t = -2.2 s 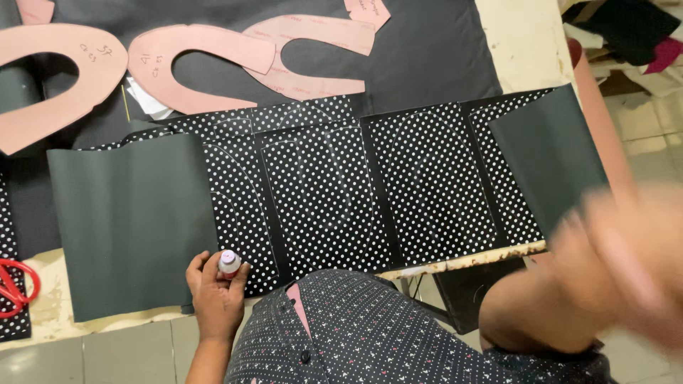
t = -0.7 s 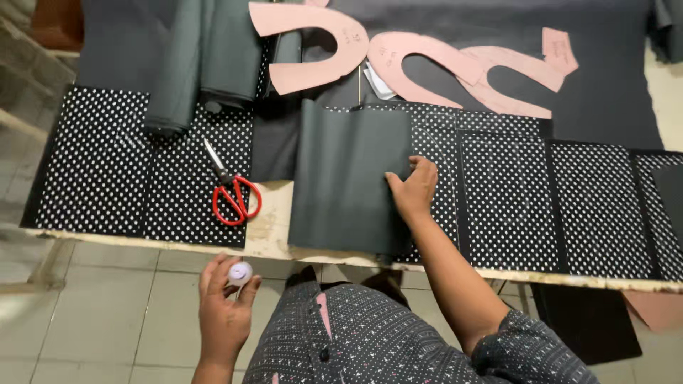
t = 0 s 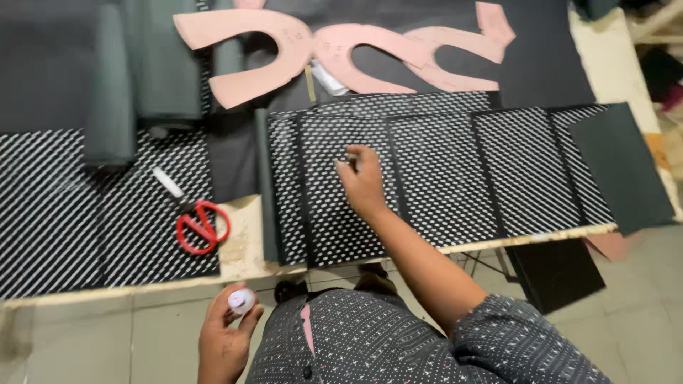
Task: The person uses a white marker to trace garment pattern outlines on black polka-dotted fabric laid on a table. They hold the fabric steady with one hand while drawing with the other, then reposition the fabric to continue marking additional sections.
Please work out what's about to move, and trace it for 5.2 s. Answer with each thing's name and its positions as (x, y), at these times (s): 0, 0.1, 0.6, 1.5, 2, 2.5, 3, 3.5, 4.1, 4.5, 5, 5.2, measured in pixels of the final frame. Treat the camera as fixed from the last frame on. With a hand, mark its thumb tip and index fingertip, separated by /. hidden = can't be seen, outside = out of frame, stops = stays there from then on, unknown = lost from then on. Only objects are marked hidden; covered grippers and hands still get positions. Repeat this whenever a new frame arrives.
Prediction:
small white bottle with red label: (240, 303) (240, 299) (276, 265) (371, 221) (390, 243) (435, 224) (429, 216) (455, 197) (498, 189) (509, 188) (519, 176) (472, 184)
black polka-dot fabric sheet: (518, 174) (518, 174) (471, 192) (465, 185) (470, 184) (527, 169) (527, 169) (545, 161) stops
small white wad: (341, 161) (393, 164) (462, 164) (574, 163) (579, 162) (585, 161) (457, 222) (453, 215) (449, 206) (441, 211) (433, 209) (432, 215)
left hand: (258, 309)/(242, 286) (257, 306)/(242, 283) (263, 277)/(246, 264) (328, 250)/(315, 233) (357, 269)/(342, 253) (391, 253)/(374, 232) (389, 245)/(378, 223) (411, 226)/(402, 202) (431, 216)/(426, 187) (421, 212)/(427, 185) (415, 199)/(429, 182) (402, 208)/(401, 185)
right hand: (337, 159)/(350, 143) (387, 157)/(395, 152) (591, 156)/(617, 152) (575, 164)/(582, 165) (609, 146)/(627, 145) (582, 157)/(585, 149) (460, 224)/(452, 217) (458, 217)/(449, 211) (454, 204)/(446, 199) (448, 210)/(438, 204) (437, 207)/(428, 204) (441, 214)/(433, 211)

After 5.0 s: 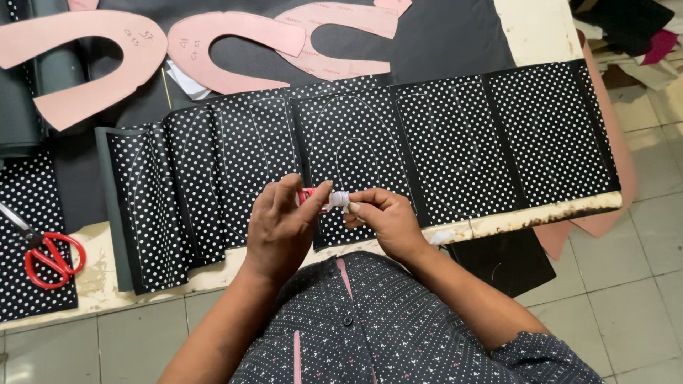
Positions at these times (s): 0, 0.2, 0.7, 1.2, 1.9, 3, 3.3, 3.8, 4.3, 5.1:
small white bottle with red label: (321, 198) (315, 199) (269, 184) stops
small white wad: (352, 207) (354, 212) (406, 213) (392, 181) (365, 157) hidden hidden (373, 140) (384, 143) (381, 153)
left hand: (314, 202)/(325, 183) (316, 209)/(309, 185) (287, 196)/(262, 175) (322, 238)/(317, 217) (326, 243)/(321, 220) stops
right hand: (355, 205)/(348, 201) (363, 210)/(356, 208) (410, 213)/(404, 210) (395, 183)/(392, 180) (367, 158)/(368, 156) (363, 155)/(366, 156) (361, 157)/(363, 157) (376, 141)/(376, 139) (386, 148)/(383, 142) (383, 153)/(385, 152)

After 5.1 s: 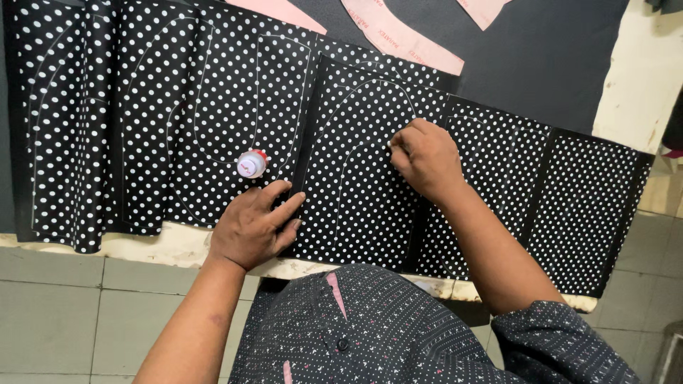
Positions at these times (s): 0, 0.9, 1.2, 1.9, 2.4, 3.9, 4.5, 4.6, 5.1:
small white wad: (392, 145) (392, 155) (403, 161) (396, 167) (399, 170) (409, 198) (402, 198) (401, 198) (404, 213)
right hand: (394, 147)/(396, 146) (398, 157)/(400, 157) (407, 165)/(408, 163) (400, 168)/(401, 167) (403, 173)/(404, 172) (411, 196)/(414, 195) (398, 199)/(402, 199) (397, 200)/(401, 200) (401, 212)/(405, 211)

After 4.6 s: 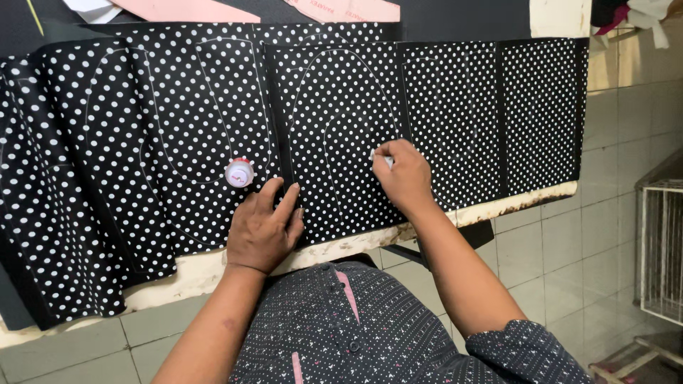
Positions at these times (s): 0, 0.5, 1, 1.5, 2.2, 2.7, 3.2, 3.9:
small white wad: (380, 157) (388, 169) (382, 175) (381, 183) (377, 185) (378, 197) (377, 197) (384, 202)
right hand: (378, 159)/(380, 158) (385, 169)/(388, 167) (378, 172)/(381, 171) (380, 182)/(383, 182) (377, 184)/(379, 184) (377, 195)/(379, 194) (376, 193)/(377, 193) (380, 203)/(382, 200)

